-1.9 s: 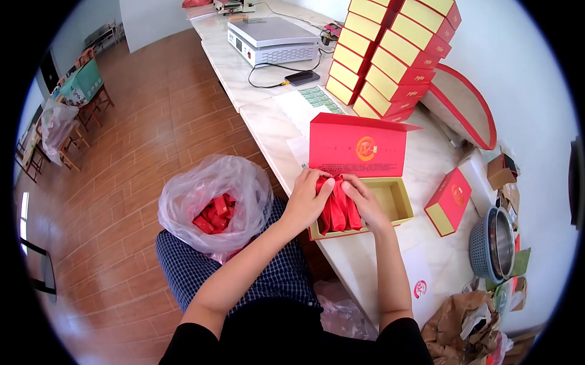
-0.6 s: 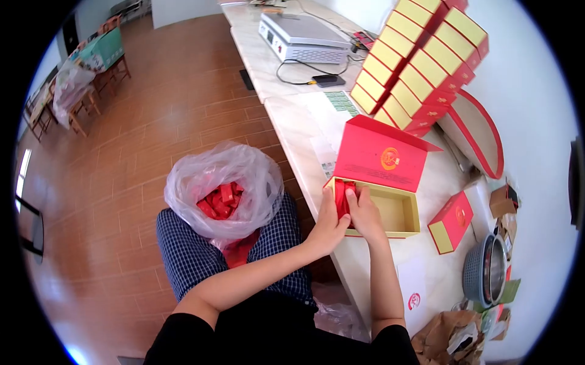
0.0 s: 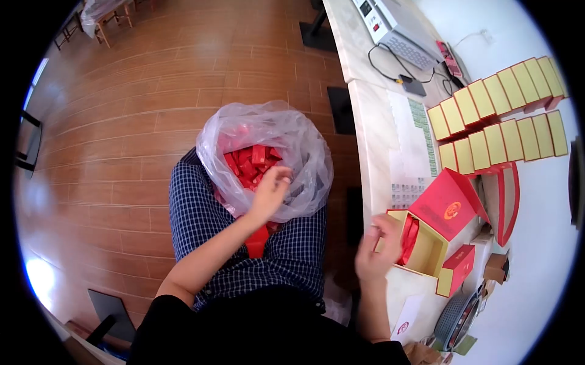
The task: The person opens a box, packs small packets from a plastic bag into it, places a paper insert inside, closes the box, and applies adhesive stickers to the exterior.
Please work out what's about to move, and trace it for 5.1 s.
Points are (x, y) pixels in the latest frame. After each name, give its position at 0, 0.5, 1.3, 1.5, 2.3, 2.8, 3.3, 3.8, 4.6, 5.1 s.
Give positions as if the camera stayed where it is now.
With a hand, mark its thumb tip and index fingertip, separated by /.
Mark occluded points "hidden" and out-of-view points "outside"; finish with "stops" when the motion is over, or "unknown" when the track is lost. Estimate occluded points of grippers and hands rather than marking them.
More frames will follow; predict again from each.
bunch of red foil packets: hidden hidden (256, 154) (253, 144) (238, 151) (225, 147) (227, 151) (230, 147) (235, 148) (283, 174)
left hand: (287, 181)/(289, 172) (220, 145)/(215, 142) (229, 138)/(227, 138) (249, 155)/(243, 129) (246, 142)/(240, 140) (230, 140)/(221, 142) (232, 143)/(220, 146) (237, 142)/(226, 143) (243, 141)/(241, 141) (296, 172)/(283, 145)
right hand: (372, 225)/(375, 216) (262, 155)/(268, 154) (262, 148)/(258, 151) (270, 146)/(262, 145) (249, 146)/(250, 148) (255, 166)/(257, 166) (255, 191)/(264, 189) (246, 140)/(240, 150) (265, 148)/(261, 145) (303, 165)/(305, 153)

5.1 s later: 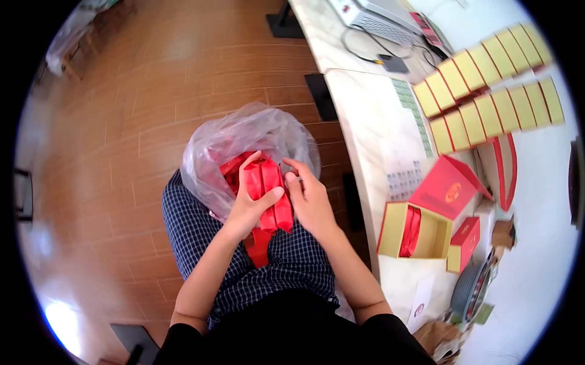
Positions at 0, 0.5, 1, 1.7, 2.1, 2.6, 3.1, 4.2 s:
bunch of red foil packets: (410, 231) (410, 231) (410, 231) (410, 231) (410, 231) (403, 242) (390, 224) hidden
bunch of red foil packets: (269, 194) (460, 242) (433, 246) (426, 246) (428, 246) (415, 239) (401, 224) hidden
left hand: (282, 188)/(264, 159) (465, 238)/(463, 203) (438, 226)/(429, 212) (432, 222)/(432, 212) (429, 228)/(435, 217) (403, 276)/(390, 230) (272, 170)/(270, 158) (206, 139)/(209, 139)
right hand: (289, 178)/(289, 163) (475, 230)/(472, 207) (445, 226)/(437, 215) (435, 226)/(436, 216) (436, 226)/(439, 223) (419, 227)/(422, 219) (357, 198)/(354, 190) (250, 166)/(255, 167)

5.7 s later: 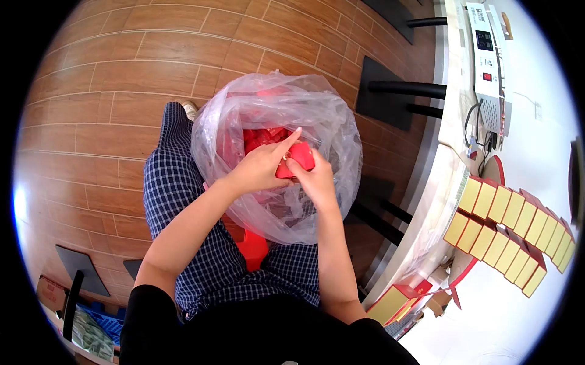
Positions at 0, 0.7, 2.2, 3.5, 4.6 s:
bunch of red foil packets: (296, 160) (273, 142) (253, 146) (263, 144) (254, 163)
left hand: (290, 182)/(299, 128) (268, 121)/(274, 114) (266, 135)/(237, 129) (277, 133)/(253, 121) (265, 151)/(265, 146)
right hand: (290, 158)/(299, 147) (287, 171)/(301, 162) (280, 153)/(299, 145) (273, 142)/(268, 148) (308, 193)/(328, 169)

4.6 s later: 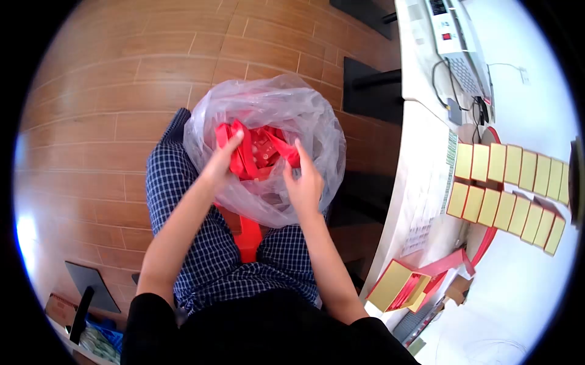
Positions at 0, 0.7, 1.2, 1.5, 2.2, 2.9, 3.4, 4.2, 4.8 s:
bunch of red foil packets: (236, 149) (375, 330) (430, 353) (443, 332) (422, 310) (416, 301) (417, 296) (421, 307) hidden
left hand: (243, 134)/(245, 135) (364, 312)/(383, 270) (421, 338)/(448, 314) (442, 315)/(457, 294) (430, 289)/(428, 281) (429, 292)/(436, 282) (398, 305)/(406, 276) (279, 173)/(283, 162) (234, 100)/(222, 88)
right hand: (285, 167)/(300, 142) (372, 309)/(390, 292) (430, 332)/(440, 314) (446, 316)/(455, 301) (429, 289)/(428, 276) (424, 286)/(418, 282) (417, 281)/(416, 278) (393, 254)/(398, 244) (219, 188)/(212, 186)

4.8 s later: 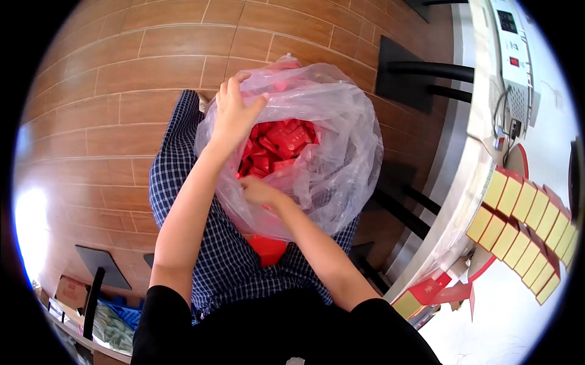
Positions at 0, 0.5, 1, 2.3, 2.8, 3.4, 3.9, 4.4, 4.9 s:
bunch of red foil packets: hidden hidden hidden (288, 156) (283, 165) (261, 120) (258, 116) (254, 114) (261, 116)
left hand: (261, 95)/(246, 77) (239, 80)/(232, 73) (227, 75)/(224, 69) (255, 82)/(259, 76) (297, 134)/(302, 155) (270, 121)/(245, 104) (270, 114)/(245, 98) (266, 105)/(243, 98) (275, 103)/(254, 100)
right hand: (238, 188)/(230, 184) (298, 110)/(302, 106) (277, 88)/(283, 73) (287, 163)/(296, 140) (297, 114)/(295, 113) (271, 148)/(280, 146) (281, 125)/(277, 126) (270, 136)/(270, 133) (273, 123)/(285, 102)

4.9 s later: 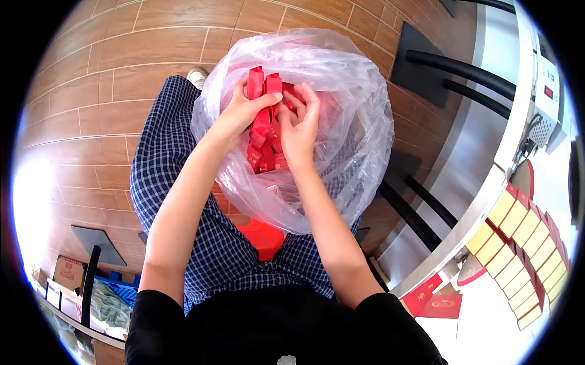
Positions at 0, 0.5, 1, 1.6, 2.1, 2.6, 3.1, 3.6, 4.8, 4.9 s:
bunch of red foil packets: (263, 105) (271, 105) (308, 191) (374, 348) (412, 341) (414, 308) (407, 310) (406, 297) hidden hidden
left hand: (281, 92)/(257, 83) (289, 98)/(260, 81) (327, 199)/(314, 153) (374, 347)/(401, 336) (418, 343)/(435, 333) (427, 309)/(433, 299) (423, 309)/(423, 304) (422, 317)/(429, 313) (378, 285)/(386, 272) (341, 240)/(351, 220)
right hand: (278, 112)/(294, 89) (248, 158)/(256, 152) (366, 199)/(338, 206) (387, 348)/(406, 338) (421, 346)/(429, 337) (429, 314)/(429, 304) (424, 311)/(419, 305) (414, 298)/(412, 297) (424, 331)/(434, 326) (414, 329)/(428, 324)

